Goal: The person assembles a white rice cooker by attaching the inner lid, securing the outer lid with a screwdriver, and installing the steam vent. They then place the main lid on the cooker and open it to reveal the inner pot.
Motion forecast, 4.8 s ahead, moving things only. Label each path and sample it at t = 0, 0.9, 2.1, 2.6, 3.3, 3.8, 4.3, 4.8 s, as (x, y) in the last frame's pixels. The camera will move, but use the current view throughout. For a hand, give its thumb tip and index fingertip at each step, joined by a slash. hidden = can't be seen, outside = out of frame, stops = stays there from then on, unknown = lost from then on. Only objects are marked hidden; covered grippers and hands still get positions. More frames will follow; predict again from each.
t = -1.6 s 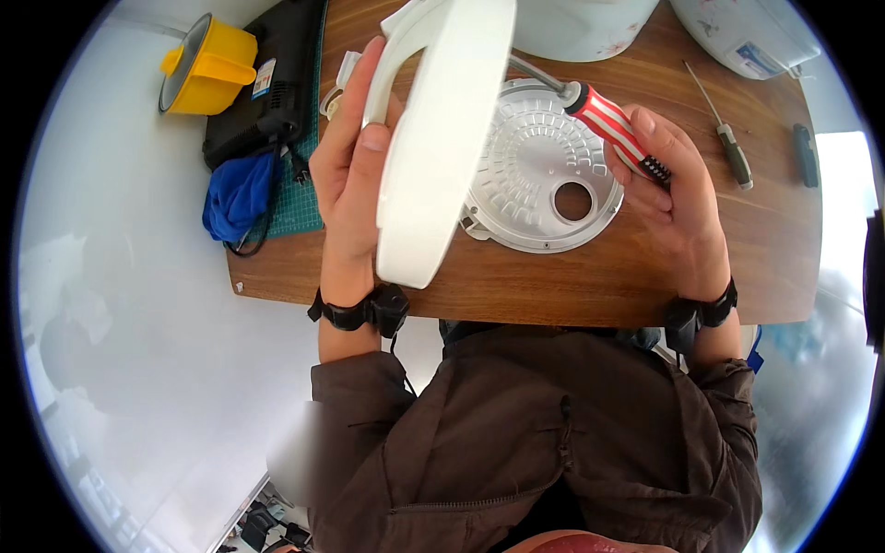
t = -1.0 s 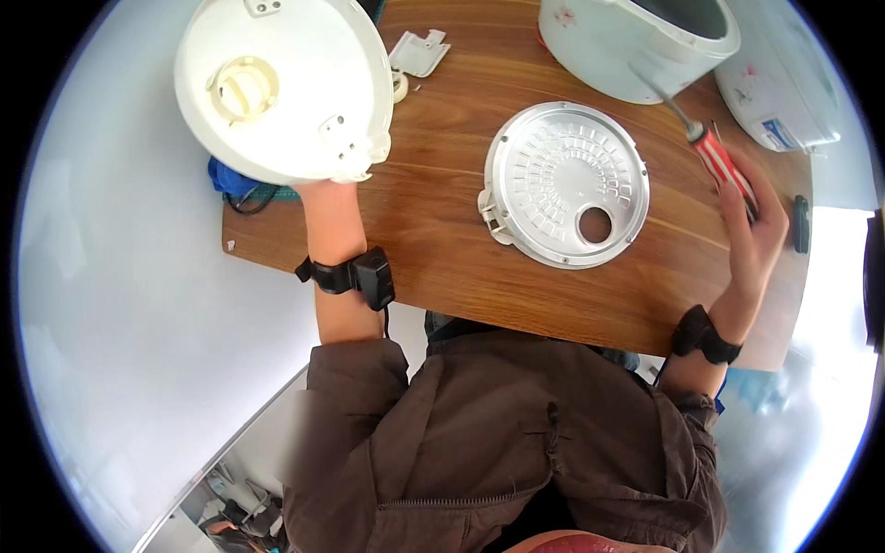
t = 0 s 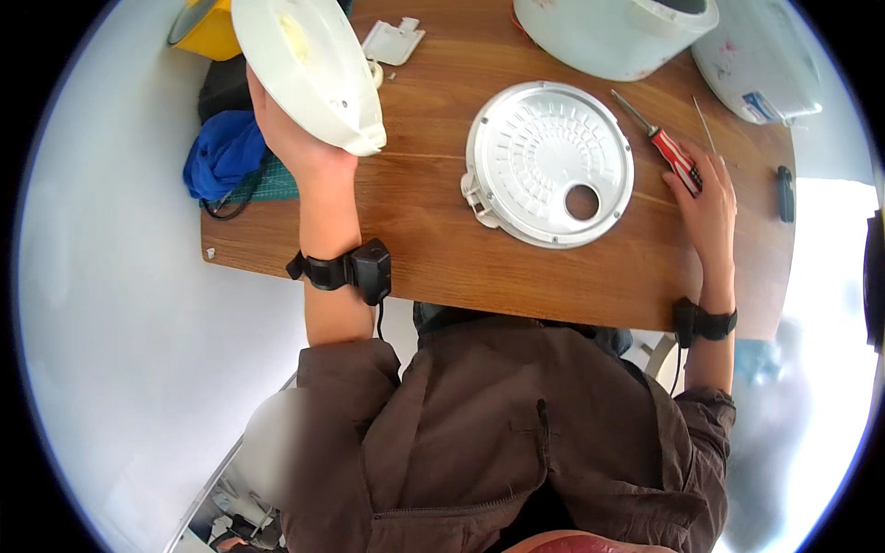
white plastic outer lid with handle: (307, 58) (357, 75) (453, 99) (475, 128) (480, 140) stops
round metal inner lid: (549, 165) (549, 179) (676, 181) (679, 148) (715, 158) (629, 52) (640, 0) outside
left hand: (266, 77)/(279, 44) (301, 93)/(342, 56) (432, 96)/(446, 42) (468, 131)/(475, 76) (591, 54)/(596, 56) (490, 9)/(522, 8) (461, 42)/(573, 44) (510, 61)/(540, 41)
right hand: (672, 175)/(686, 146) (587, 264)/(574, 205) (687, 305)/(695, 274) (687, 281)/(698, 250) (703, 279)/(714, 254) (751, 197)/(787, 126) (751, 53)/(708, 26) (713, 21)/(683, 9)

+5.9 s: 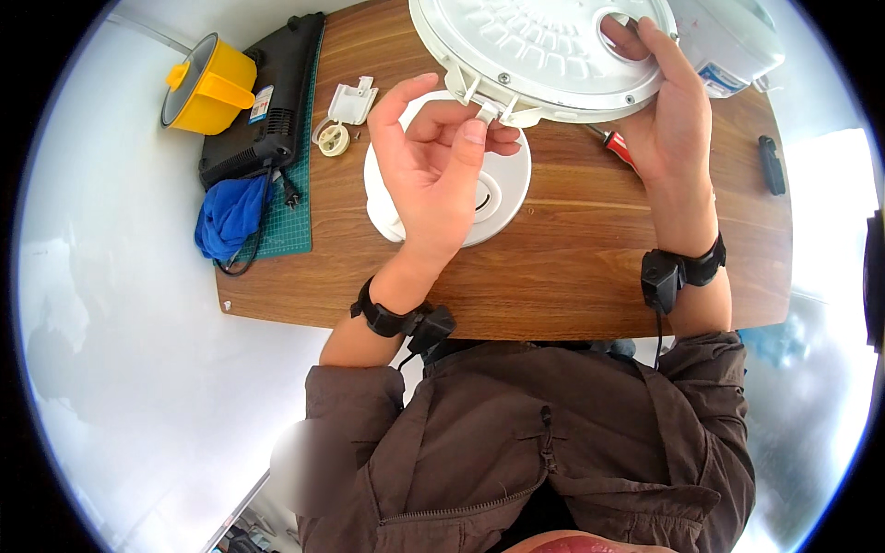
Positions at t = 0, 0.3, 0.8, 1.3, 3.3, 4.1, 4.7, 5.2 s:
round metal inner lid: (542, 28) (541, 39) (536, 49) (533, 59) (546, 36) stops
left hand: (475, 125)/(444, 83) (466, 126)/(449, 89) (455, 119)/(443, 90) (463, 122)/(442, 103) (511, 138)/(453, 83) (491, 129)/(447, 96) (484, 126)/(447, 95) (483, 121)/(447, 91)
right hand: (652, 28)/(621, 8) (650, 28)/(617, 7) (649, 29)/(620, 4) (645, 33)/(618, 9) (649, 43)/(628, 29) (648, 46)/(630, 30) stops

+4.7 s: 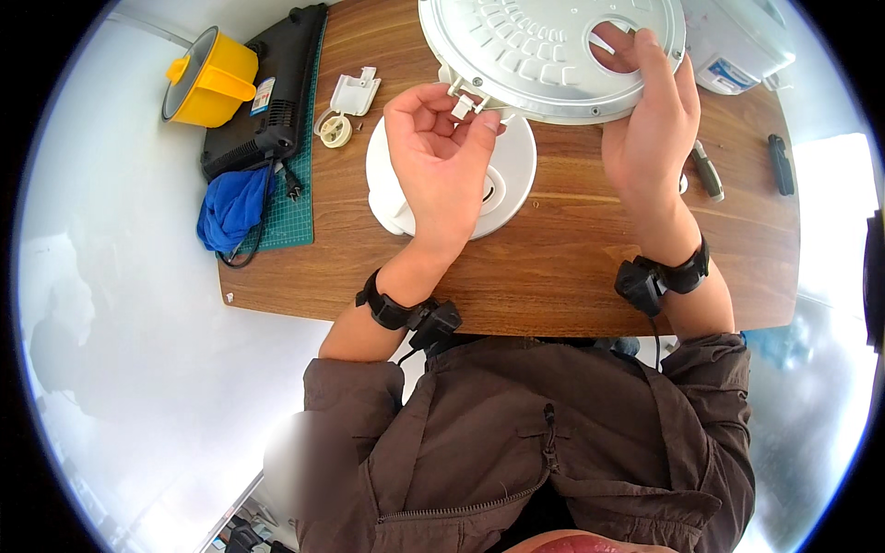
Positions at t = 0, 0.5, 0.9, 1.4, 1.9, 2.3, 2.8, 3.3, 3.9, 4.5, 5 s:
round metal inner lid: (550, 33) (554, 32) (548, 25) outside outside outside outside outside outside outside outside
white rice cooker body: hidden hidden hidden outside outside outside (556, 10) outside (553, 13) (556, 42) (556, 42)
left hand: (488, 117)/(450, 85) (486, 112)/(450, 82) (480, 111)/(445, 85) (381, 87)/(354, 70) (279, 95)/(256, 86) (280, 95)/(258, 86) (279, 96)/(262, 84) (281, 95)/(267, 83) (304, 90)/(277, 80) (390, 27)/(339, 16) (525, 45)/(494, 1)
right hand: (647, 40)/(634, 25) (652, 41)/(637, 23) (650, 38)/(632, 19) (641, 16)/outside (611, 30)/outside (584, 41)/(590, 9) (613, 60)/(611, 20) (467, 44)/outside (604, 59)/(612, 26) outside unknown

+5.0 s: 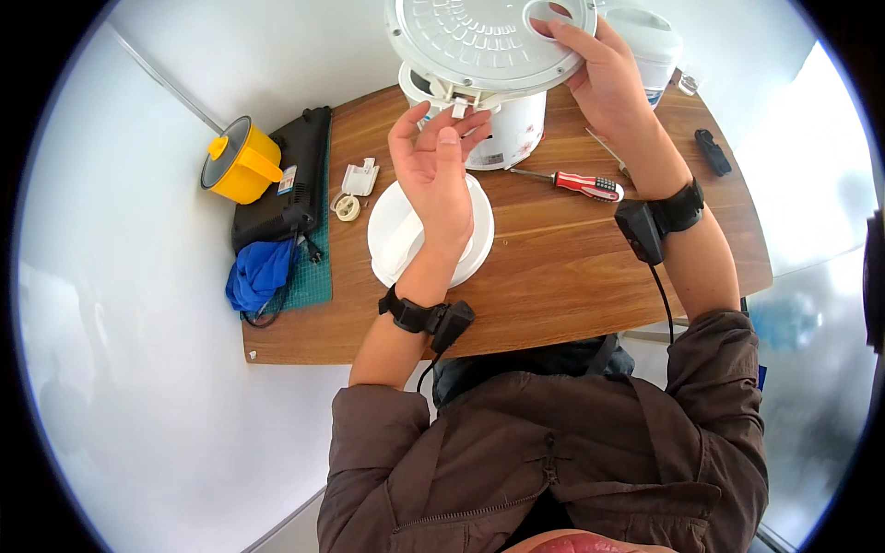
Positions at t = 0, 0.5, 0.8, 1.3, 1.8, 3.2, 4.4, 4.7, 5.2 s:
round metal inner lid: (491, 25) (489, 43) (478, 59) (469, 76) (469, 83) (468, 93) stops
left hand: (450, 129)/(431, 104) (400, 124)/(408, 114) (456, 130)/(433, 103) (474, 124)/(454, 106) (477, 120)/(459, 99) (472, 111)/(465, 96) (469, 121)/(455, 105) stops
right hand: (558, 21)/outside (546, 16)/outside (540, 17)/outside (525, 15)/outside (525, 17)/outside (528, 25)/outside (523, 11)/outside (524, 11)/outside (528, 33)/outside

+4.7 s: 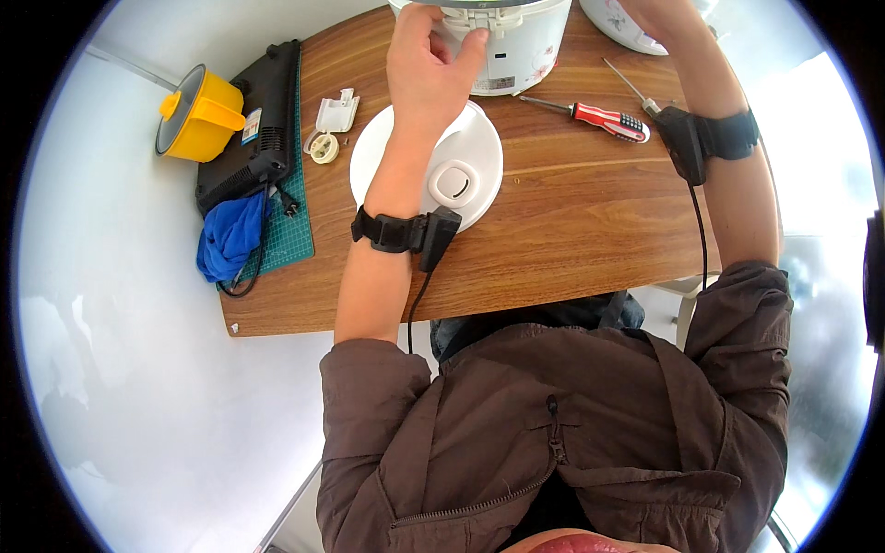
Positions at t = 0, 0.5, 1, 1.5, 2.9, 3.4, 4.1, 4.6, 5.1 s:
round metal inner lid: (484, 4) (481, 7) (483, 7) (483, 7) outside outside (445, 6) (469, 16) (469, 17)
red and white flag-pattern screwdriver: (588, 115) (588, 115) (588, 115) (588, 115) (595, 104) (574, 82) (566, 81) (539, 111) (511, 102)
right hand: outside outside outside outside (607, 127)/(605, 84) (586, 111)/(582, 63) (576, 110)/(573, 64) (557, 145)/(548, 96) (531, 131)/(514, 98)

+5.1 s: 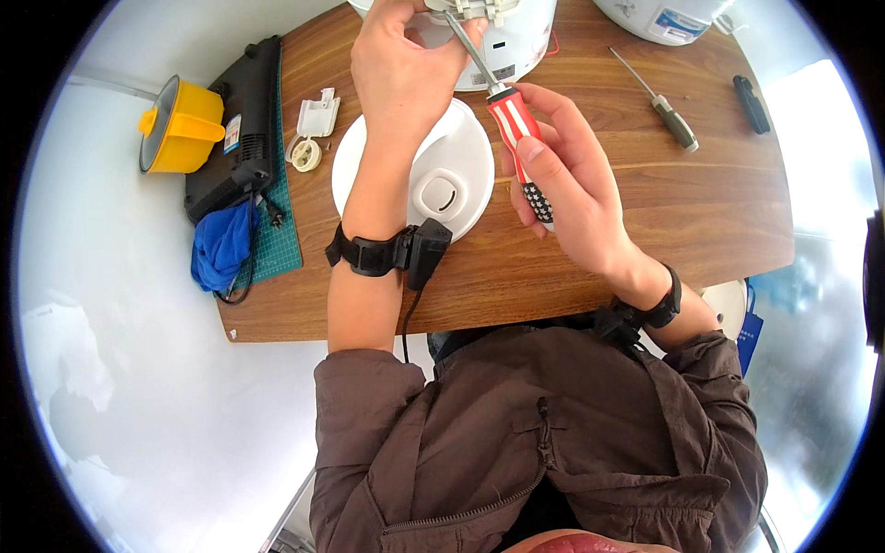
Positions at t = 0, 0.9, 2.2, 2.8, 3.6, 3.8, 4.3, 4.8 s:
round metal inner lid: (454, 4) (451, 9) outside outside outside outside (452, 9) hidden
red and white flag-pattern screwdriver: (505, 105) hidden (600, 117) stops
left hand: (481, 22)/outside (484, 21)/outside (482, 27)/(453, 10) (482, 24)/(453, 7) (466, 30)/(431, 8) (462, 30)/(431, 8) (463, 24)/outside (463, 21)/outside

